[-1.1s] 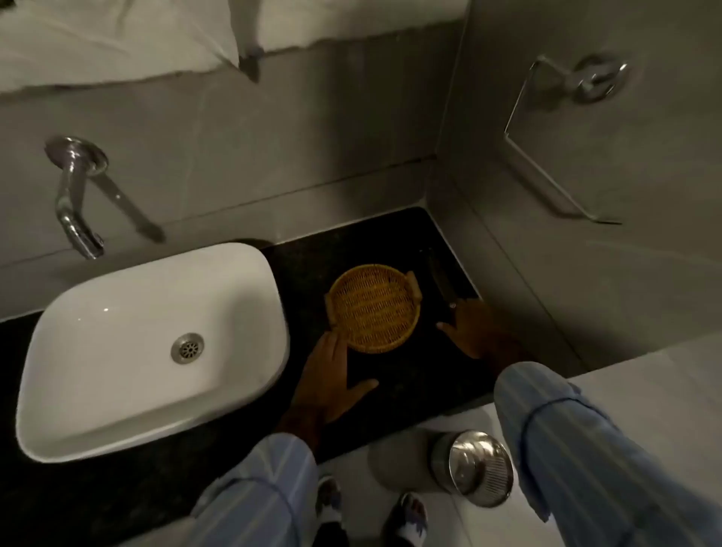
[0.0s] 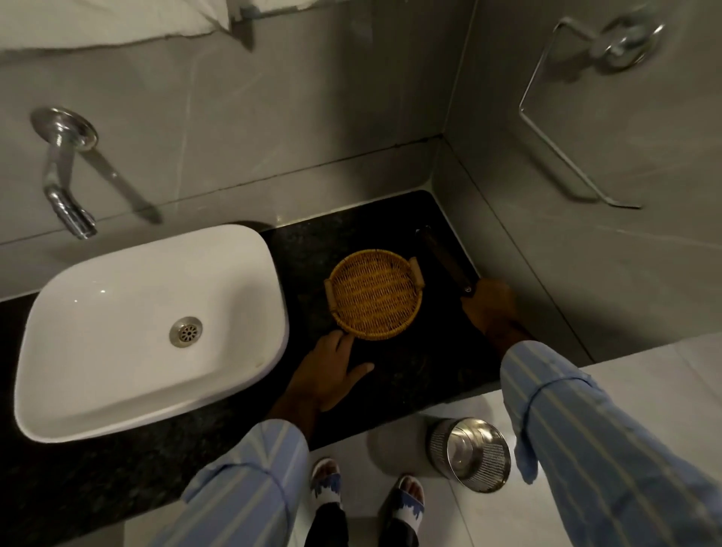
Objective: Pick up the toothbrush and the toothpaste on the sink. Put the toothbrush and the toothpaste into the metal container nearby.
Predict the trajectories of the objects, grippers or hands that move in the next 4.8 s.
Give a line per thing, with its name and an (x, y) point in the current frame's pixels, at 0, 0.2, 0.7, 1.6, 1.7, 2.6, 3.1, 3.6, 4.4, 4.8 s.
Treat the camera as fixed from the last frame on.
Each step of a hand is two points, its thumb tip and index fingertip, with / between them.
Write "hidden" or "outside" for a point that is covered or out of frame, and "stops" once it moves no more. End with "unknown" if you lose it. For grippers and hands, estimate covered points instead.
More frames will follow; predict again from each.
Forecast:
long dark brown cardboard box: (447, 262) (441, 245) (449, 180) (456, 128) (460, 134) (490, 51) outside outside (482, 370) (523, 450)
white toothbrush: hidden hidden hidden hidden hidden hidden (370, 130) (381, 110) (429, 318) (480, 391)
small red and blue toothpaste tube: hidden hidden hidden hidden hidden hidden (363, 119) (337, 132) (408, 316) (462, 381)
left hand: (371, 358)/(353, 331) (372, 288)/(357, 262) (380, 125)/(385, 124) (371, 76)/(378, 86) (389, 75)/(383, 87) (361, 125)/(360, 120) (373, 104)/(383, 99) (328, 152)/(336, 149) (406, 332)/(406, 324) (456, 391)/(456, 385)
right hand: (467, 297)/(473, 299) (463, 282)/(469, 277) (490, 225)/(494, 207) (510, 189)/(505, 163) (506, 188)/(502, 162) (475, 63)/(468, 59) outside outside (485, 354)/(476, 361) (525, 445)/(518, 455)

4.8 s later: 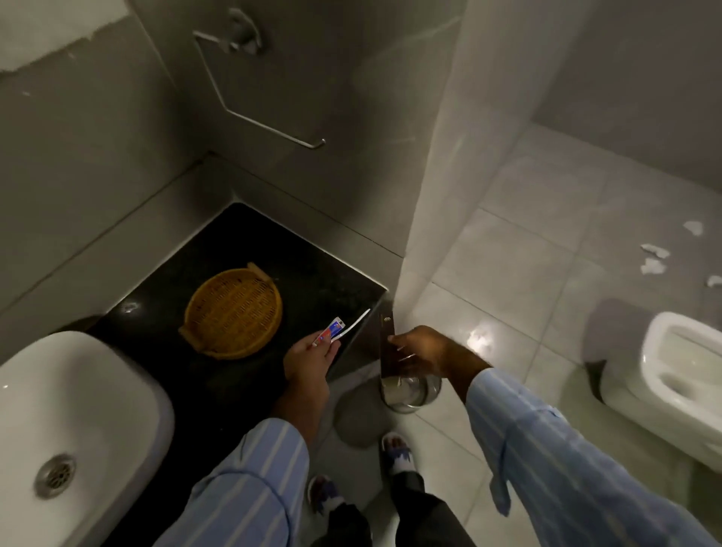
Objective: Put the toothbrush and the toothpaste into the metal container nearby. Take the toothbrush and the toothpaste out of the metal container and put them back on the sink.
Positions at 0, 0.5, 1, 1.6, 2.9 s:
long dark brown cardboard box: (388, 347) (436, 380) (409, 386) (363, 398) hidden
white toothbrush: (347, 329) (391, 346) (384, 336) (299, 324) (204, 300)
small red and blue toothpaste tube: (331, 332) (375, 346) (367, 336) (280, 303) (220, 286)
left hand: (329, 342)/(330, 338) (373, 356)/(371, 352) (363, 345)/(361, 339) (278, 316)/(272, 296) (189, 283)/(180, 279)
right hand: (394, 344)/(394, 354) (439, 367)/(433, 374) (432, 342)/(432, 348) (285, 316)/(284, 309) (222, 278)/(232, 280)

